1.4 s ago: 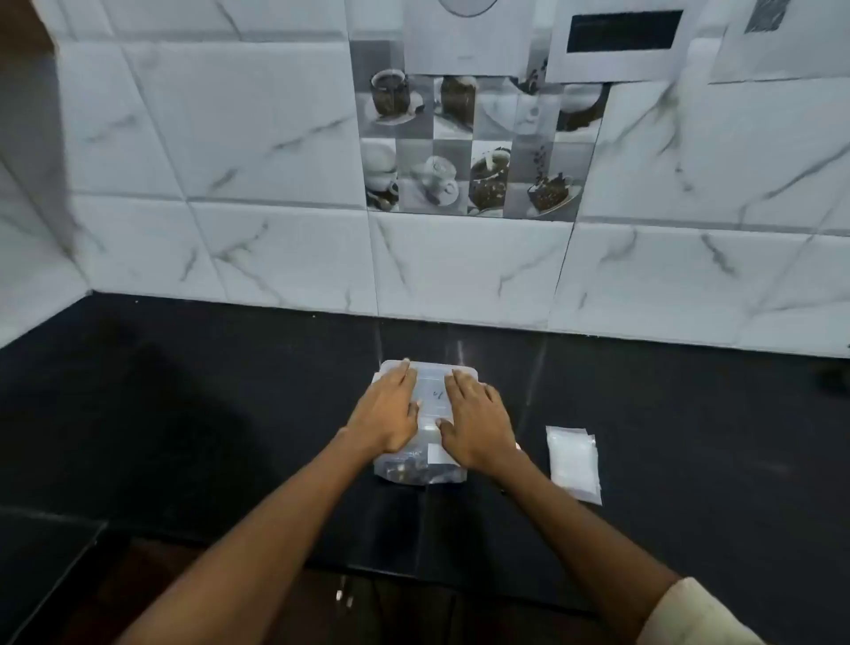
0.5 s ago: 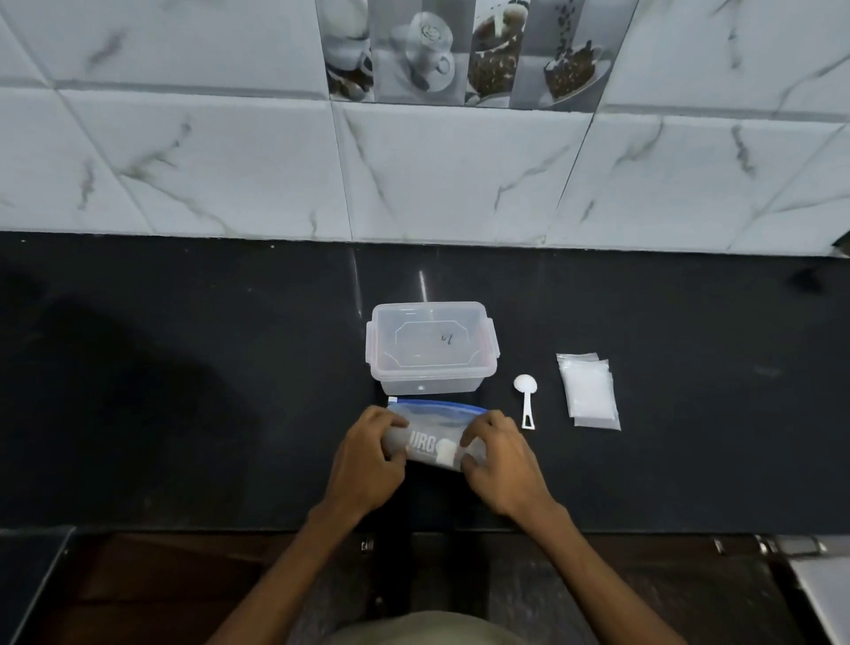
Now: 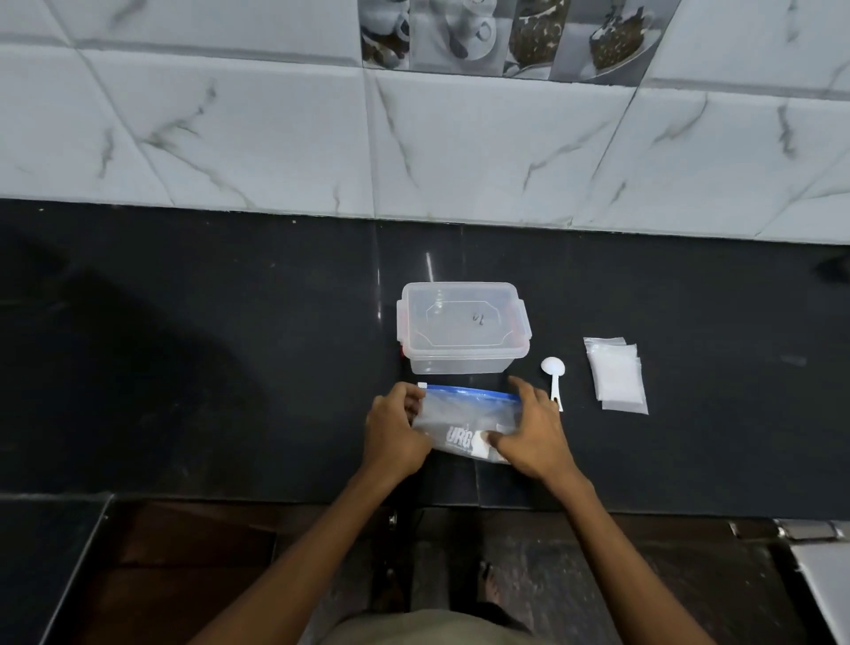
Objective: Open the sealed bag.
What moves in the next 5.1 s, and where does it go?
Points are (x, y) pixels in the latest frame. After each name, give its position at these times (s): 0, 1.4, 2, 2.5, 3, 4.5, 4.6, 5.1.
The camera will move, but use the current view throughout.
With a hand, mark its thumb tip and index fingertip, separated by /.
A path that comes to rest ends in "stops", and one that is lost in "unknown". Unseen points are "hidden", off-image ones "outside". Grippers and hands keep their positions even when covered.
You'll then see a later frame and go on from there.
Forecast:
clear zip bag with blue seal: (464, 423) (484, 400) (493, 401) (452, 384) (474, 379) (498, 413) (494, 417) (501, 438)
left hand: (419, 441)/(428, 401) (458, 353)/(454, 330) (461, 350)/(470, 340) (378, 337)/(386, 334) (430, 321)/(431, 317) (448, 386)/(447, 389) (444, 389)/(451, 390) (476, 403)/(485, 427)
right hand: (489, 435)/(511, 382) (460, 351)/(456, 342) (481, 345)/(476, 345) (512, 364)/(507, 363) (500, 365)/(494, 365) (541, 399)/(531, 387) (533, 399)/(536, 396) (518, 402)/(512, 403)

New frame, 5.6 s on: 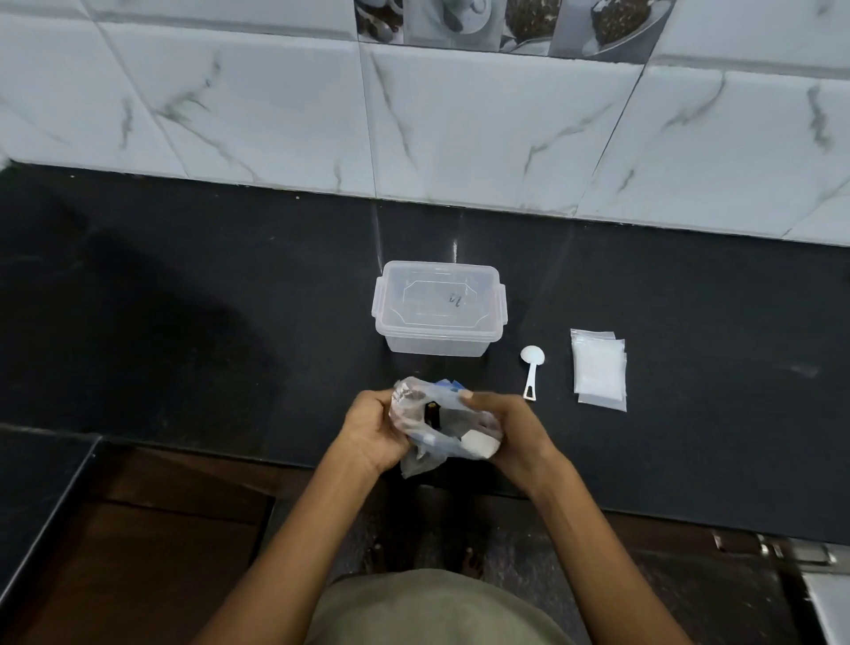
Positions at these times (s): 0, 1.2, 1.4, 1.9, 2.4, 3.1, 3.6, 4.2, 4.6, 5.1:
clear zip bag with blue seal: (440, 424) (444, 421) (442, 420) (451, 424) (446, 433) (444, 433) (440, 416) (447, 416) (449, 410) (453, 407)
left hand: (415, 392)/(423, 390) (405, 424)/(432, 410) (416, 414)/(420, 398) (408, 433)/(417, 414) (405, 433)/(419, 411) (427, 411)/(427, 404) (414, 404)/(405, 387) (407, 425)/(427, 428) (437, 428)/(436, 378) (426, 427)/(438, 381)
right hand: (459, 400)/(448, 399) (505, 410)/(486, 410) (475, 420)/(469, 395) (489, 428)/(475, 420) (483, 436)/(459, 424) (454, 423)/(466, 407) (475, 433)/(483, 404) (487, 425)/(471, 420) (475, 426)/(459, 385) (481, 419)/(472, 412)

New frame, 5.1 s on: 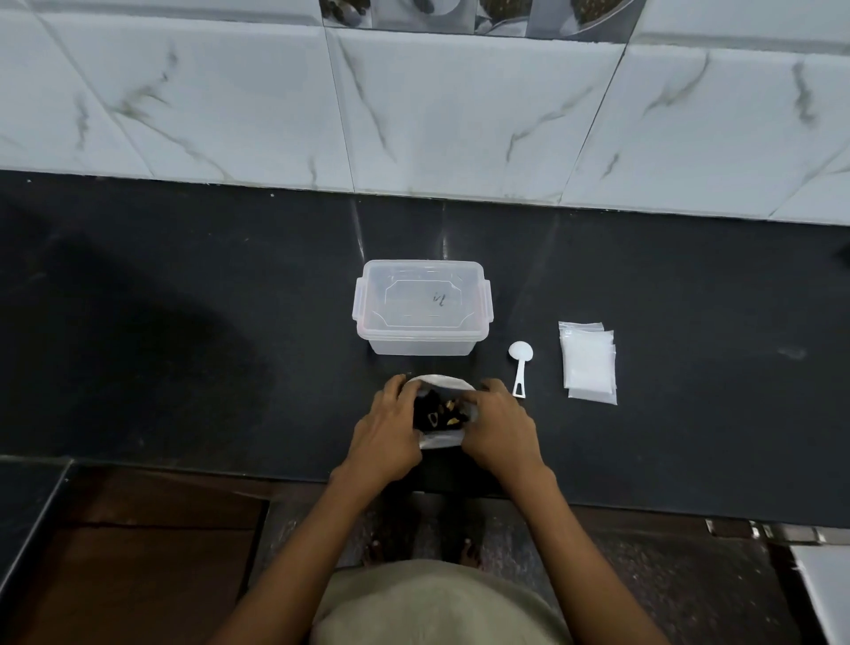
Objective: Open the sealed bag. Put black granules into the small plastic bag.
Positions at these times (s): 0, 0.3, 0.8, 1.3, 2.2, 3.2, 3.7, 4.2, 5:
clear zip bag with blue seal: (441, 411) (443, 398) (449, 385) (447, 378) stops
small clear plastic bag: (588, 362) (588, 362) (588, 362) (588, 352) (554, 360) (414, 400) (376, 393) (383, 386) (392, 388)
left hand: (414, 432)/(424, 384) (427, 417)/(426, 372) (433, 389)/(439, 370) (485, 404)/(501, 390) (552, 373)/(519, 331) (428, 411)/(428, 361) (402, 418)/(420, 388) (407, 410)/(425, 375) (414, 403)/(410, 375)
right hand: (470, 422)/(461, 415) (472, 404)/(460, 390) (474, 393)/(462, 376) (581, 370)/(609, 354) (569, 372)/(576, 371) (432, 385)/(406, 364) (404, 388)/(394, 381) (387, 402)/(374, 396) (509, 379)/(519, 371)

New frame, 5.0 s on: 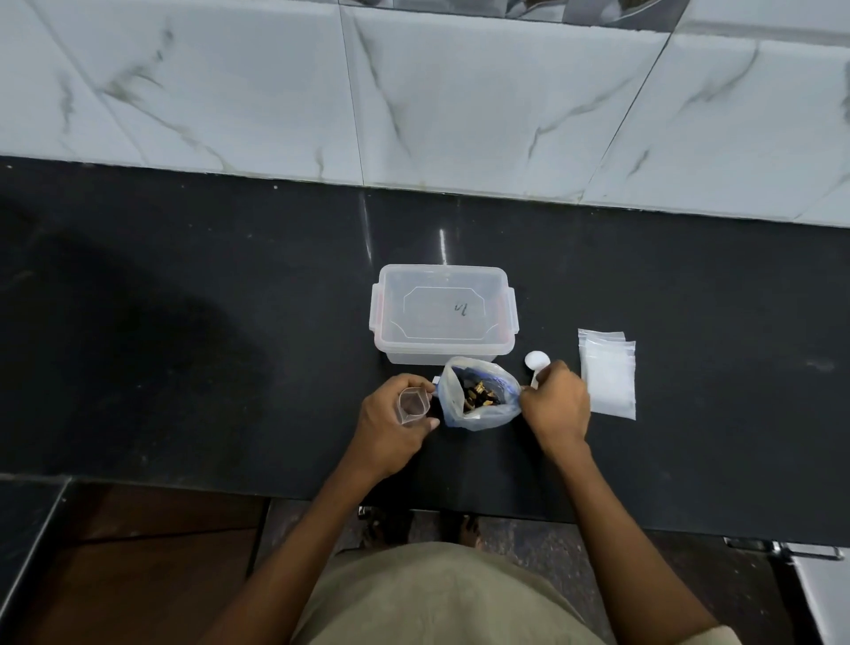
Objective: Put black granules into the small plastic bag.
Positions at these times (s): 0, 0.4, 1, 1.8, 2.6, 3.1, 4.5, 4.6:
clear zip bag with blue seal: (475, 394) (475, 394) (469, 403) (474, 401) (468, 403) (466, 403) (463, 409) (463, 410)
small clear plastic bag: (413, 406) (412, 407) (427, 411) (431, 410) (430, 411) (437, 411) (428, 416) (428, 416)
white plastic measuring scoop: (537, 364) (532, 359) (491, 392) (483, 395) (484, 400) (479, 398) (481, 410) (479, 415)
left hand: (437, 422)/(432, 393) (447, 406)/(427, 401) (440, 416)/(425, 393) (449, 422)/(445, 386) (464, 397)/(434, 385) (461, 432)/(440, 390) (451, 421)/(416, 398) (453, 422)/(417, 397)
right hand: (532, 393)/(542, 384) (542, 390)/(541, 375) (513, 425)/(508, 426) (503, 417)/(495, 418) (510, 415)/(495, 406) (495, 413)/(488, 409) (501, 420)/(494, 413) (499, 423)/(491, 417)

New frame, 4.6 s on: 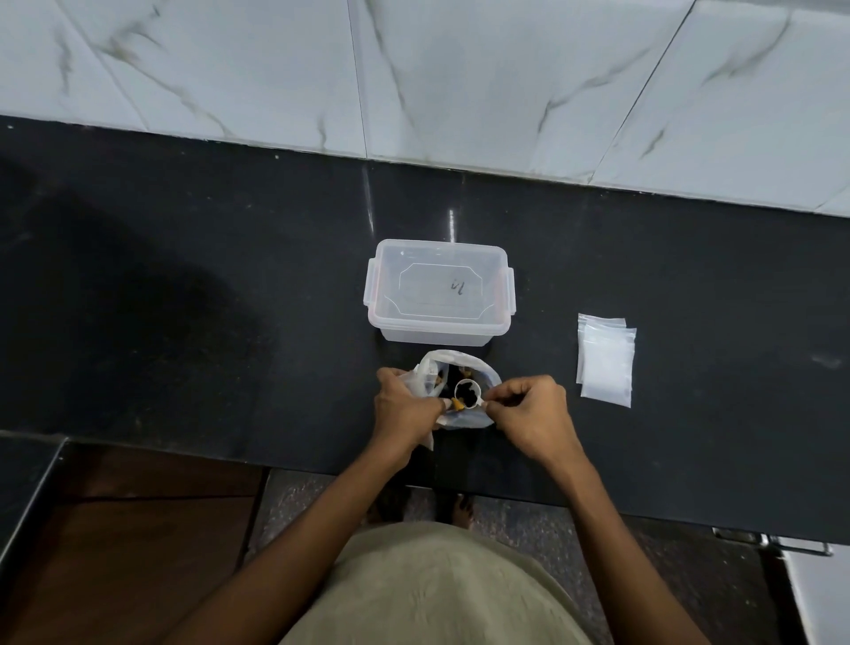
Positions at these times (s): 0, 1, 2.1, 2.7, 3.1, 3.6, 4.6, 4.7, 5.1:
clear zip bag with blue seal: (454, 390) (454, 402) (454, 402) (454, 402) (450, 394) (447, 394) (457, 409) stops
small clear plastic bag: (420, 394) (408, 377) (418, 373) (393, 378) (406, 430) (415, 429) (419, 427) (418, 428) (411, 385)
white plastic measuring scoop: (470, 395) (466, 373) (426, 358) (467, 393) (471, 394) (464, 394) (467, 394) (471, 393) (476, 379)
left hand: (444, 401)/(409, 375) (442, 376)/(404, 346) (460, 376)/(422, 338) (414, 379)/(395, 354) (434, 401)/(405, 391) (426, 415)/(431, 399) (433, 410)/(438, 388) (431, 407)/(433, 383) (445, 386)/(405, 348)
right hand: (490, 403)/(482, 398) (490, 383)/(485, 380) (463, 382)/(462, 389) (491, 401)/(491, 400) (476, 424)/(470, 419) (482, 422)/(472, 421) (480, 407)/(475, 403) (487, 401)/(488, 398) (493, 390)/(493, 387)

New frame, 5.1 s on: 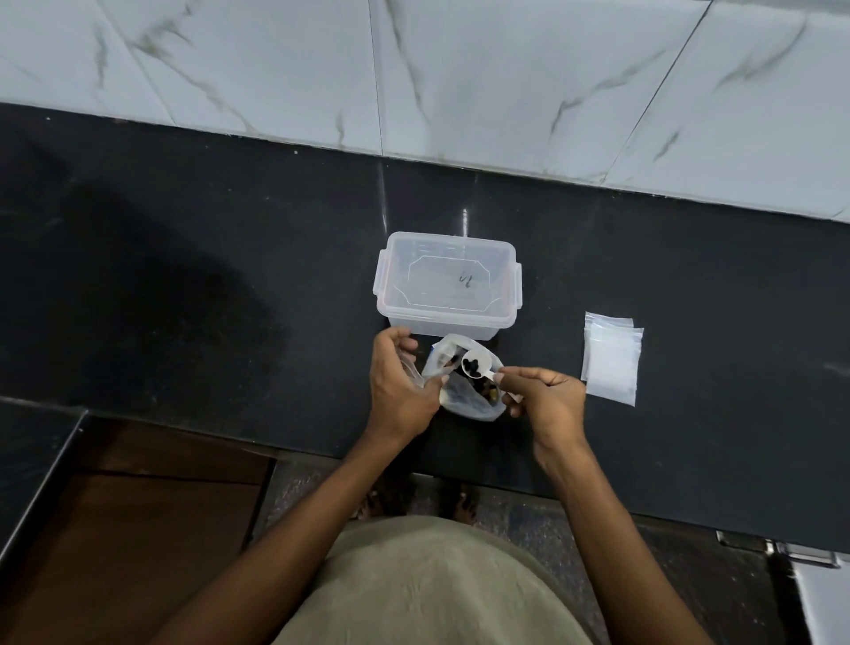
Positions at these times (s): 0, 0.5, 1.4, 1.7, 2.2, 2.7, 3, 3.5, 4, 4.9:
small clear plastic bag: (416, 372) (428, 377) (429, 378) (429, 376) (425, 364) (432, 374) (420, 354) (426, 324) (430, 330) (422, 351)
white plastic measuring scoop: (479, 367) (433, 366) (431, 367) (432, 366) (478, 373) (477, 375) (475, 377) (475, 377) (475, 377) hidden
left hand: (449, 376)/(412, 336) (453, 380)/(426, 328) (468, 382)/(430, 323) (468, 379)/(431, 321) (435, 373)/(429, 324) (448, 380)/(455, 307) (433, 354)/(434, 279) (402, 321)/(396, 312) (407, 324)/(402, 312) (417, 343)/(416, 338)
right hand: (497, 381)/(497, 377) (456, 386)/(453, 376) (455, 391)/(452, 404) (457, 390)/(453, 395) (496, 399)/(490, 393) (453, 353)/(456, 334) (443, 332)/(443, 318) (451, 336)/(460, 330) (457, 334)/(464, 328) (440, 341)/(437, 344)

